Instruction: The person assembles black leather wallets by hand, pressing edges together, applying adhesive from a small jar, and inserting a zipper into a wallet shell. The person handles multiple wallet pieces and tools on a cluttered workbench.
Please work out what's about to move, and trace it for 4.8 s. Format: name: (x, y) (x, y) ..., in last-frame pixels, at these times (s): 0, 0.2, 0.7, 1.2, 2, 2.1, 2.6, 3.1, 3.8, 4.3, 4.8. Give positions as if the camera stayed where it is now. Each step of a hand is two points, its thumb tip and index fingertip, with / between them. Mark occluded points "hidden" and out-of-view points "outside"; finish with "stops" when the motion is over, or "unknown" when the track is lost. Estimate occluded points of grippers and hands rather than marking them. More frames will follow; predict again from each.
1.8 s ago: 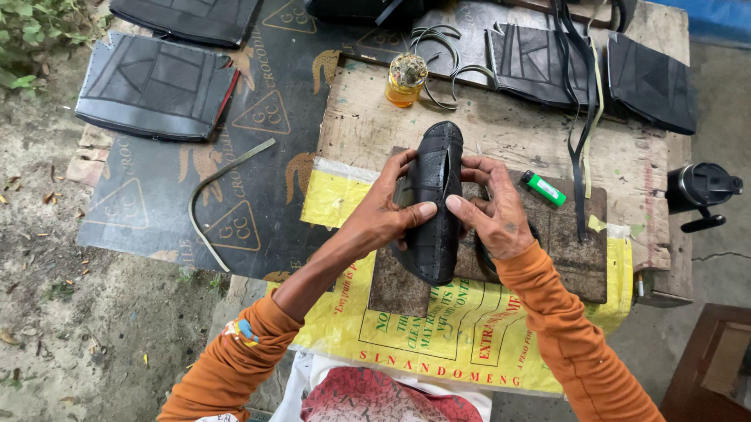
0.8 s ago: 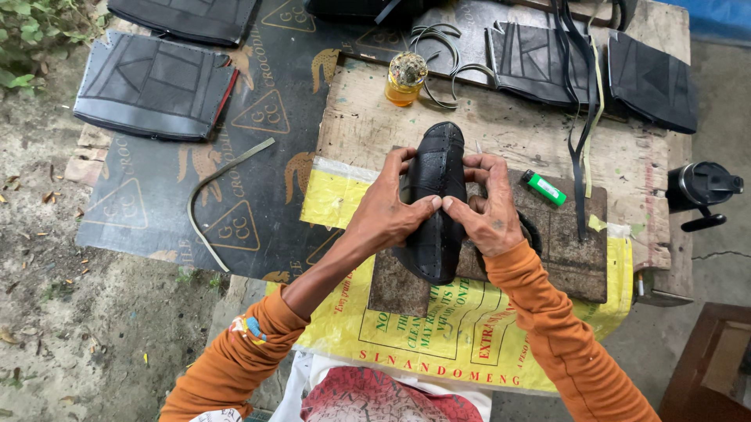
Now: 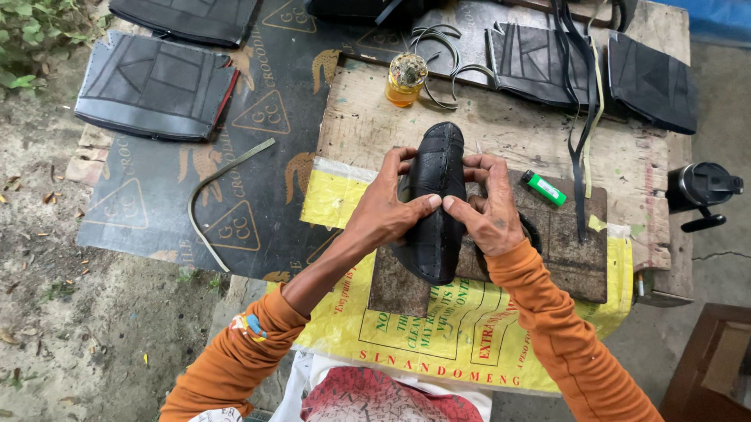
left hand: (442, 198)/(418, 145) (437, 198)/(413, 150) (438, 201)/(413, 152) (440, 199)/(416, 151) (437, 198)/(412, 150) (441, 193)/(411, 151) (443, 155)/(441, 126) (446, 178)/(436, 125) (444, 173)/(437, 124) (440, 168)/(444, 130) (440, 171)/(444, 132)
right hand: (448, 200)/(469, 159) (452, 202)/(471, 160) (451, 201)/(470, 160) (450, 202)/(470, 161) (450, 169)/(464, 148) (449, 168)/(464, 145) (465, 167)/(461, 144) (450, 200)/(458, 150) (454, 188)/(444, 160) (471, 178)/(454, 164) (460, 175)/(448, 161)

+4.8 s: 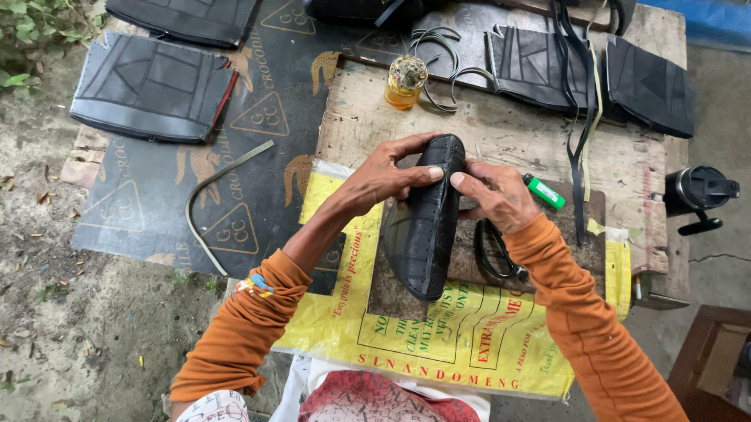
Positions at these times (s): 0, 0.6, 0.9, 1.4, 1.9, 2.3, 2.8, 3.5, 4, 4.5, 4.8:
black stitched leather wallet shell: (427, 217) (427, 234) (427, 238) (427, 236) (427, 235) (426, 238) stops
left hand: (440, 175)/(444, 135) (441, 191)/(447, 147) (436, 206)/(442, 144) (435, 207)/(442, 143) (434, 208)/(445, 146) (433, 221)/(439, 147) (433, 221)/(437, 147) (433, 219)/(440, 148) (431, 220)/(439, 148) (435, 221)/(436, 152) (432, 232)/(433, 149)
right hand: (459, 178)/(447, 164) (458, 194)/(448, 184) (460, 207)/(444, 187) (455, 207)/(442, 184) (448, 209)/(446, 189) (454, 212)/(441, 180) (449, 217)/(440, 178) (461, 215)/(443, 181) (445, 217)/(447, 175) (446, 218)/(443, 181) (457, 230)/(445, 181)

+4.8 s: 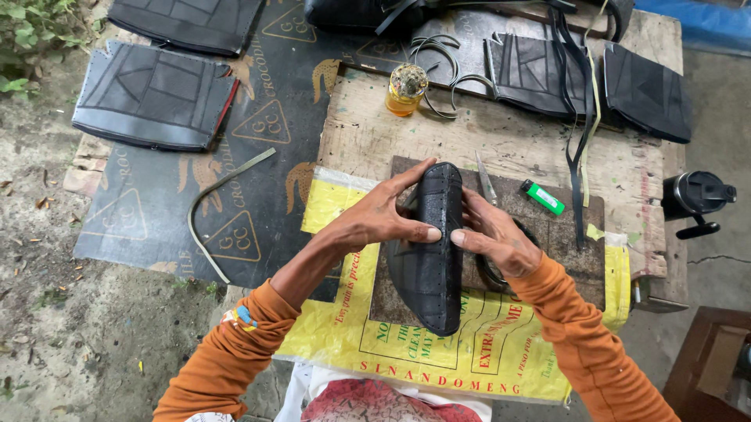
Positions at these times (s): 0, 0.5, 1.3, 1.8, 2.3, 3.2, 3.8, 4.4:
black stitched leather wallet shell: (429, 249) (430, 249) (432, 247) (433, 247) (434, 255) (441, 258) (438, 258) (428, 215)
left hand: (433, 239)/(433, 156) (432, 236)/(431, 159) (430, 233)/(434, 164) (432, 229)/(439, 162) (435, 244)/(432, 162) (440, 256)/(434, 159) (444, 258)/(439, 158) (424, 208)/(423, 133)
right hand: (458, 237)/(445, 187) (457, 236)/(442, 186) (443, 235)/(454, 185) (449, 238)/(444, 187) (450, 242)/(456, 182) (468, 256)/(458, 189) (448, 252)/(456, 189) (447, 225)/(447, 160)

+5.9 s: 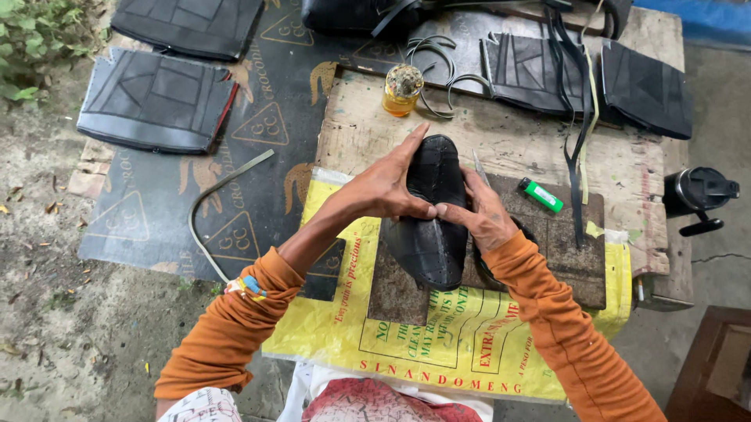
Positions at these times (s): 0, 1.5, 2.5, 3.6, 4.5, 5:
left hand: (435, 214)/(421, 118) (426, 183)/(423, 133) (423, 184)/(429, 132) (425, 188)/(433, 145) (435, 183)/(430, 147) (441, 192)/(441, 147)
right hand: (440, 210)/(444, 167) (452, 185)/(445, 164) (453, 184)/(452, 161) (458, 190)/(460, 167) (456, 189)/(460, 168) (450, 195)/(444, 169)

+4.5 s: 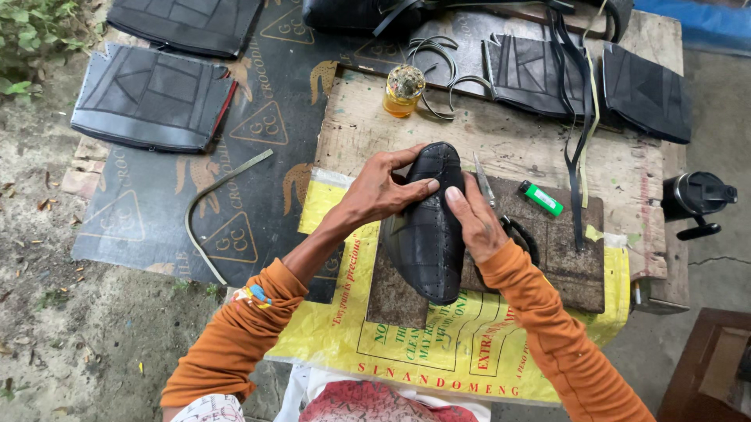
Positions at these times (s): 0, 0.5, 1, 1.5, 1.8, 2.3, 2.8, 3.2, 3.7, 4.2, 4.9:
thin black leather strip: (571, 118) (571, 118) (571, 118) (571, 118) (571, 118) (571, 118) (571, 118) (571, 118) (582, 133) (607, 102) (632, 130)
thin black leather strip: (586, 122) (586, 122) (586, 122) (586, 122) (586, 122) (586, 122) (586, 122) (586, 122) (589, 111) (593, 128) (603, 114)
left hand: (435, 185)/(431, 149) (442, 195)/(442, 149) (435, 220)/(439, 148) (436, 191)/(429, 152) (445, 191)/(432, 147) (413, 188)/(401, 152) (401, 227)/(373, 152) (382, 174)/(372, 136) (433, 145)/(432, 109) (576, 109)/(562, 124) unknown
right hand: (456, 191)/(460, 170) (450, 197)/(444, 171) (443, 231)/(458, 172) (451, 199)/(451, 169) (452, 203)/(453, 169) (446, 227)/(458, 176) (496, 193)/(503, 181) (552, 173)/(549, 159) (571, 156)/(590, 132) (582, 165)/(614, 128) (557, 182)/(558, 161)

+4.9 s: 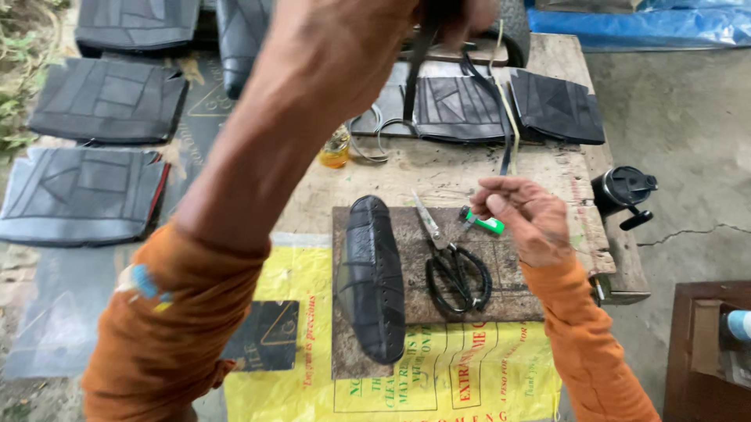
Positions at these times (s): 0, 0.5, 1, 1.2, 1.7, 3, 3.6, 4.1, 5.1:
black stitched leather wallet shell: (372, 279) (372, 279) (372, 279) (372, 279) (372, 279) (384, 264) (387, 264) stops
thin black leather strip: (478, 180) hidden (344, 325) (343, 299) outside (329, 244) (334, 238) (327, 245) (351, 234)
right hand: (489, 203)/(486, 183) (545, 256)/(484, 231) (487, 254)/(476, 247) (488, 232)/(478, 223) (388, 403)/(374, 403) (404, 263)/(408, 194) (408, 254)/(401, 209) (415, 250)/(406, 209) (413, 243)/(403, 210)

